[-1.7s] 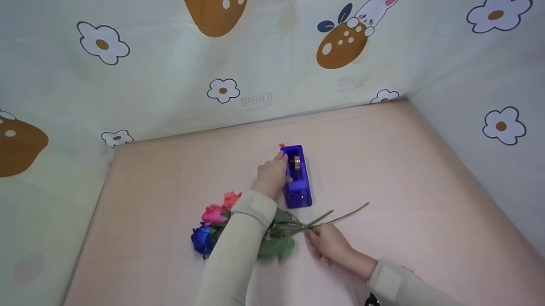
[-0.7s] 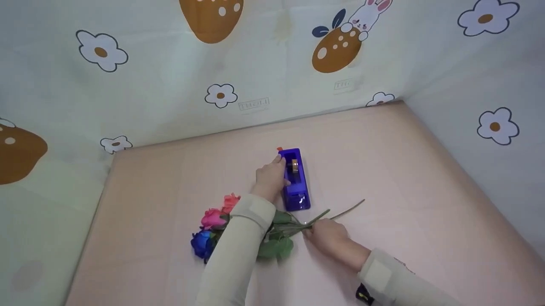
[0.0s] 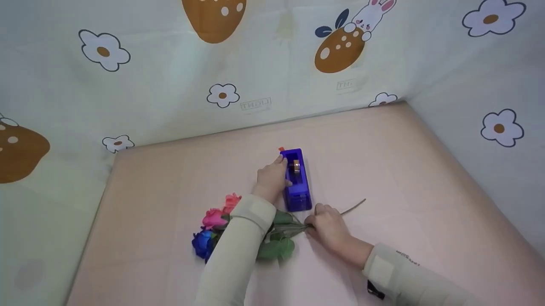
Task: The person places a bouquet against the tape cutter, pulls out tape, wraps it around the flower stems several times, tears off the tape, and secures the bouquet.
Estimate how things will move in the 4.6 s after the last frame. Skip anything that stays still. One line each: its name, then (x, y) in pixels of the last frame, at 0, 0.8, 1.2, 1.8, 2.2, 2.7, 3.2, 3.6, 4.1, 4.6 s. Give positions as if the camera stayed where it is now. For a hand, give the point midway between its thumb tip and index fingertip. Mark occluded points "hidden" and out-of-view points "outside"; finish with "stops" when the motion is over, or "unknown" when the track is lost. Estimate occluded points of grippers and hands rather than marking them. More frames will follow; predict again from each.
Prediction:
bouquet of artificial roses: (272, 230) (271, 230) (226, 230) (222, 229) (224, 226) (224, 224) (230, 218) (231, 219) (233, 218) (243, 221)
left hand: (286, 174) (286, 174) (286, 173) (287, 174) (286, 173) (287, 173) (287, 175) (286, 175) (291, 213) (296, 227)

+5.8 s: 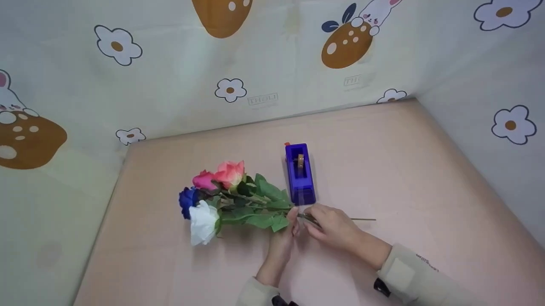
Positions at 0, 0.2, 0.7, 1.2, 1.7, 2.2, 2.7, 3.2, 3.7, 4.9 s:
right hand: (303, 221) (303, 222) (312, 211) (305, 219) (307, 217) (306, 220) (302, 212) (303, 208) (310, 204) (304, 213)

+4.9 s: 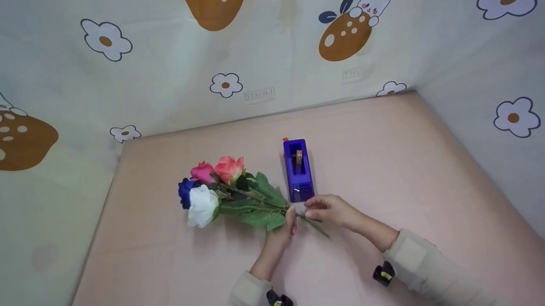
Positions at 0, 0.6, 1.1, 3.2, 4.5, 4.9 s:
bouquet of artificial roses: (243, 197) (242, 197) (242, 198) (237, 211) (229, 201) (224, 197)
right hand: (302, 210) (300, 219) (302, 214) (293, 218) (291, 211) (295, 211)

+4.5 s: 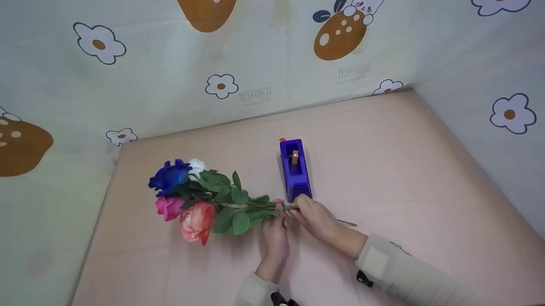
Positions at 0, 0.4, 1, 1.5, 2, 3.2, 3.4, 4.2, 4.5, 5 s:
bouquet of artificial roses: (226, 202) (221, 199) (219, 194) (223, 188) (224, 186) (223, 184) (224, 177) stops
left hand: (278, 204) (277, 204) (274, 202) (271, 197) (276, 197) (276, 196) (275, 195) (273, 189) stops
right hand: (289, 212) (292, 212) (292, 214) (291, 213) (292, 209) (292, 209) (293, 215) (294, 209) (296, 205) (296, 202)

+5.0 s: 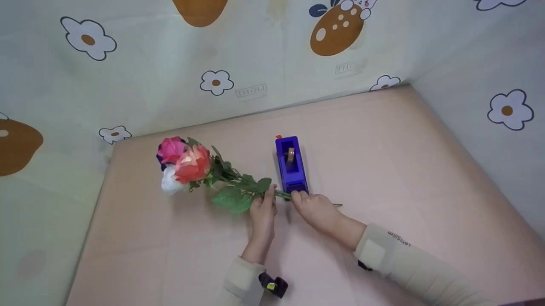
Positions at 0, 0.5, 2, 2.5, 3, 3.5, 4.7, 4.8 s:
bouquet of artificial roses: (221, 175) (224, 166) (224, 190) (229, 193) (234, 198) stops
left hand: (271, 188) (271, 188) (279, 189) (283, 190) (287, 197) (289, 199) stops
right hand: (293, 200) (290, 206) (298, 193) (300, 194) (305, 197) (305, 199) (302, 203) (302, 203)

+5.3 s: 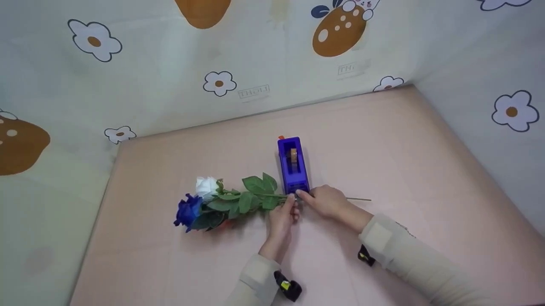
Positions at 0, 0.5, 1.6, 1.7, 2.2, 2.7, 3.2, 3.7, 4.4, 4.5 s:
bouquet of artificial roses: (239, 200) (239, 202) (230, 202) (225, 198) (222, 198) (225, 203) (220, 200) (221, 200) (227, 196) (227, 194)
left hand: (292, 201) (291, 200) (275, 171) (272, 160) (280, 160) (282, 160) (283, 159) (288, 159) stops

